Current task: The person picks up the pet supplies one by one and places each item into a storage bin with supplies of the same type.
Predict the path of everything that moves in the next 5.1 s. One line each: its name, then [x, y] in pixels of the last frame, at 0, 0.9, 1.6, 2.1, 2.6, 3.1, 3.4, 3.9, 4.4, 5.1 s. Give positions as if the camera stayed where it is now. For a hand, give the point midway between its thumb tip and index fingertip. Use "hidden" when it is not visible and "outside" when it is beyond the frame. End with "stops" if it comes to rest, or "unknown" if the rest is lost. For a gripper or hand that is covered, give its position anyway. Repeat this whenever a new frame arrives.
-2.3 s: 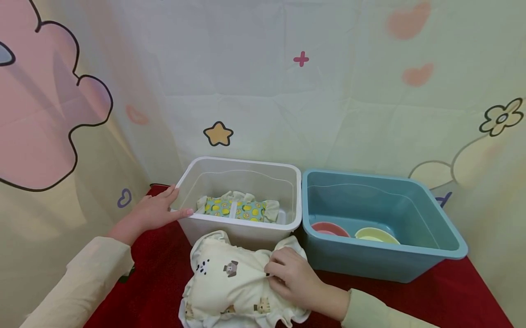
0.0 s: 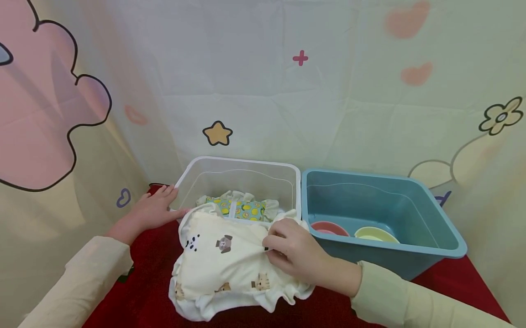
cream ruffled pet pillow with animal print: [235, 259] [239, 237] [239, 220] [239, 210] [237, 203] [235, 196] [236, 191] [238, 186] stops
right hand: [269, 244] [274, 222] [274, 208] [273, 201] [270, 194] [268, 188] [267, 184] [267, 180] stops

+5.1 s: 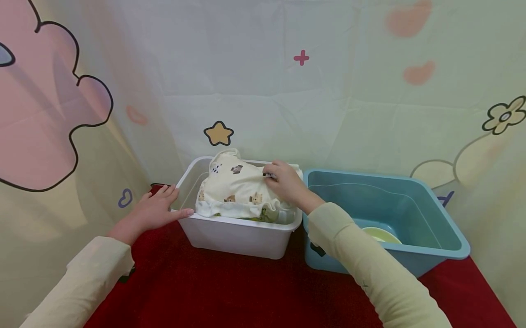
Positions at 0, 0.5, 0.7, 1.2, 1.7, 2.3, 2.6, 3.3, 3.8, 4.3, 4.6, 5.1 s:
cream ruffled pet pillow with animal print: [241, 185] [240, 193] [239, 194] [239, 196] [239, 198] [237, 201] [237, 203] [237, 206] [239, 206] [241, 207] stops
right hand: [267, 177] [264, 183] [264, 183] [261, 187] [261, 189] [257, 193] [257, 195] [256, 197] [259, 200] [263, 203] stops

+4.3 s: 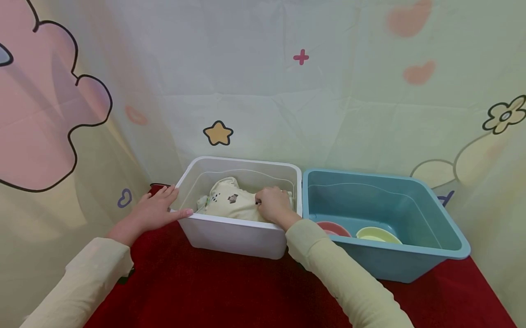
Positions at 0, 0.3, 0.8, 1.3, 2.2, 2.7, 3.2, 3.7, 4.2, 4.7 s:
right hand: [263, 203] [265, 203] [264, 201] [261, 197] [259, 194] [260, 192] [267, 185] [282, 174] [295, 169] unknown

